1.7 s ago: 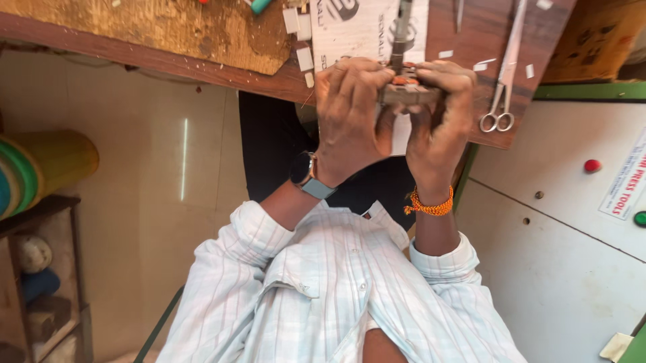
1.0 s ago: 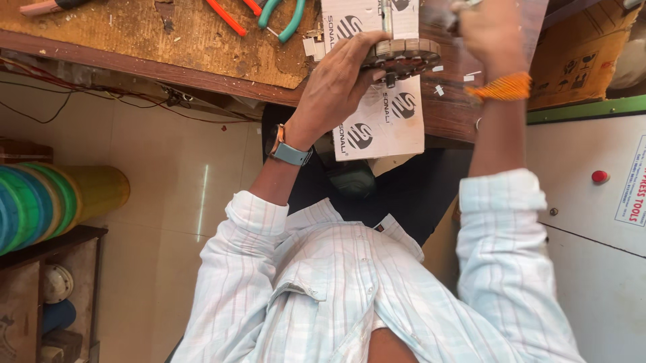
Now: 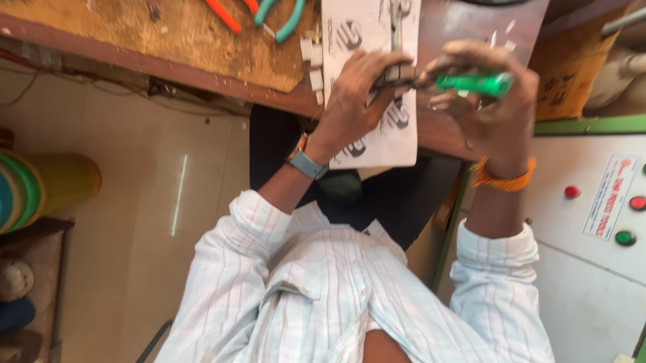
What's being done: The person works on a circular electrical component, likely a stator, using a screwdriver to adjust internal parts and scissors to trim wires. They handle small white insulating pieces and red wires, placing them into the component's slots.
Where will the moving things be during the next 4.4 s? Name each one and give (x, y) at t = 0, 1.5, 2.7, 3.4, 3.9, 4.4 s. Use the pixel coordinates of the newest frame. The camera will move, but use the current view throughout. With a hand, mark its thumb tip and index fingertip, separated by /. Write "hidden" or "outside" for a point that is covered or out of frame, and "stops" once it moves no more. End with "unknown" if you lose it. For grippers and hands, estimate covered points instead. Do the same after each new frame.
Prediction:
round stator with copper coils: (394, 77) (414, 112) stops
metal shaft: (396, 28) (417, 88) (415, 89) (419, 88) stops
green-handled screwdriver: (459, 84) (477, 172) (463, 175) (464, 173) (476, 147) (455, 163)
left hand: (405, 91)/(408, 60) (403, 144)/(421, 110) (404, 144)/(420, 122) (411, 146)/(428, 117) (407, 143)/(428, 123) (409, 142)/(429, 124)
right hand: (440, 84)/(460, 48) (465, 171)/(486, 166) (447, 168)/(469, 164) (450, 166)/(467, 163) (456, 147)/(474, 136) (436, 156)/(452, 149)

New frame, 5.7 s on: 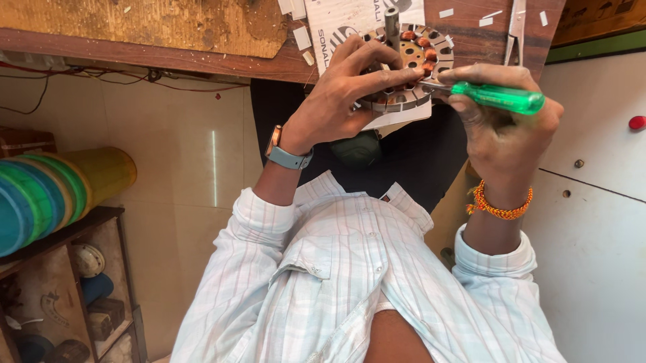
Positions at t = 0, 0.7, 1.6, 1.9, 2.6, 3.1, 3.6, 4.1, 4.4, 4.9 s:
round stator with copper coils: (399, 67) (396, 61) (394, 60) (391, 57) (400, 55) (390, 3) outside outside outside (355, 8)
metal shaft: (392, 30) (399, 23) (401, 13) (400, 12) (399, 22) (401, 70) (426, 100) outside outside outside
green-handled screwdriver: (479, 94) (544, 68) (519, 53) (522, 37) (441, 11) stops
left hand: (383, 109)/(421, 73) (379, 103)/(416, 64) (384, 108)/(415, 63) (378, 105)/(411, 61) (390, 93)/(376, 37) (381, 29)/outside outside outside outside (352, 95)/(380, 53)
right hand: (452, 98)/(469, 75) (512, 69)/(515, 46) (493, 53)/(500, 38) (497, 45)/(504, 25) outside (414, 66)/(424, 43) (417, 91)/(424, 63) outside outside outside

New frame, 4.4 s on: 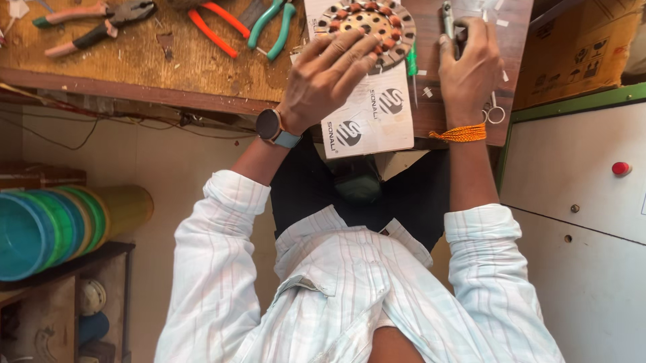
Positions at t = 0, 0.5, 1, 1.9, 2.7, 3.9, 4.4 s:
round stator with copper coils: (366, 34) (355, 69) (356, 88) (373, 85) (376, 83) (365, 85) (376, 79)
metal shaft: (448, 24) (448, 22) (429, 79) stops
white printed cardboard sheet: (365, 76) (365, 76) (357, 97) (387, 98) (383, 93) (369, 98) (380, 100)
left hand: (363, 63)/(372, 58) (352, 133)/(374, 100) (338, 151)/(333, 136) (387, 62)/(379, 58) unknown
right hand: (444, 38)/(463, 28) (460, 31)/(472, 25) (494, 108)/(490, 110) (486, 149)/(482, 150) (432, 71)/(428, 71) (560, 141)/(551, 141) (363, 88)/(367, 78)

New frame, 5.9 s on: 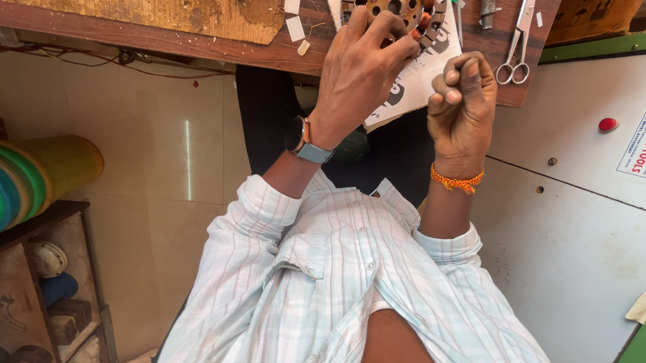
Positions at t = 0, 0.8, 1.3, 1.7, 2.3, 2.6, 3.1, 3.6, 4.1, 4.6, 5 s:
round stator with copper coils: (396, 10) (394, 15) (394, 15) (394, 15) (394, 15) (394, 15) (402, 22) (401, 17) (392, 13) (394, 10) (400, 12)
left hand: (411, 55)/(406, 47) (446, 100)/(458, 69) (441, 100)/(441, 85) (410, 64)/(409, 56) (427, 88)/(443, 57) (421, 76)/(421, 69) (412, 45)/(409, 34) (415, 59)/(414, 49) (406, 57)/(418, 13) (408, 62)/(420, 30) (405, 59)/(420, 11)
right hand: (482, 63)/(464, 62) (469, 94)/(484, 15) (462, 89)/(477, 9) (467, 81)/(452, 43) (431, 108)/(472, 32) (433, 102)/(437, 69) (462, 80)/(462, 76) (469, 43)/(467, 53) (444, 50)/(453, 65) (452, 41)/(452, 43) (453, 46)/(449, 47)

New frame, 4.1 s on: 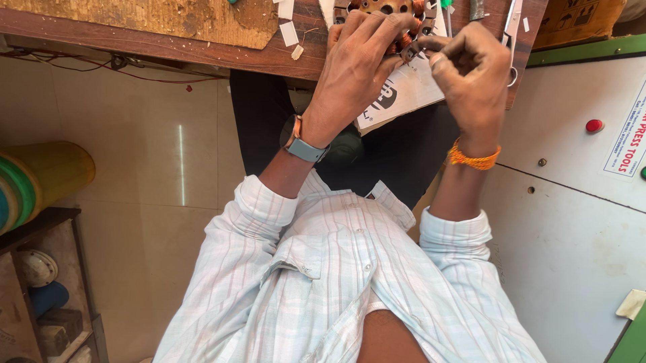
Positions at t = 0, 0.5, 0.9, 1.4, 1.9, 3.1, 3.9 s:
round stator with copper coils: (386, 15) (387, 12) (394, 15) (392, 14) (390, 16) (389, 15) outside
left hand: (400, 59)/(411, 16) (401, 63)/(413, 32) (399, 60)/(413, 14) (405, 63)/(414, 31) (410, 56)/(410, 44) (408, 55)/(403, 52) (404, 44)/(403, 42)
right hand: (436, 52)/(446, 66) (444, 43)/(445, 45) (446, 48)/(442, 49) (442, 46)/(441, 46) (440, 45)/(432, 42) (412, 113)/(404, 76) (400, 108)/(399, 86)

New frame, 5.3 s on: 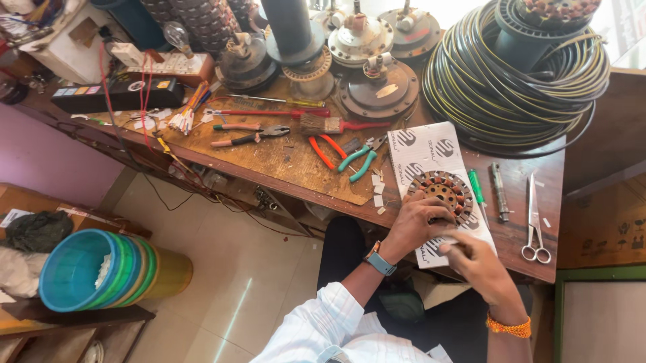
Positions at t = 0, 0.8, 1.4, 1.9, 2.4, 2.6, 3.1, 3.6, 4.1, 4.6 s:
right hand: (441, 249)/(440, 240) (453, 253)/(458, 251) (448, 243)/(441, 229) (465, 247)/(471, 243) (458, 226)/(465, 210) (458, 224)/(463, 215) (456, 222)/(461, 218) (475, 228)/(478, 225) (476, 243)/(471, 243) (479, 238)/(486, 230)

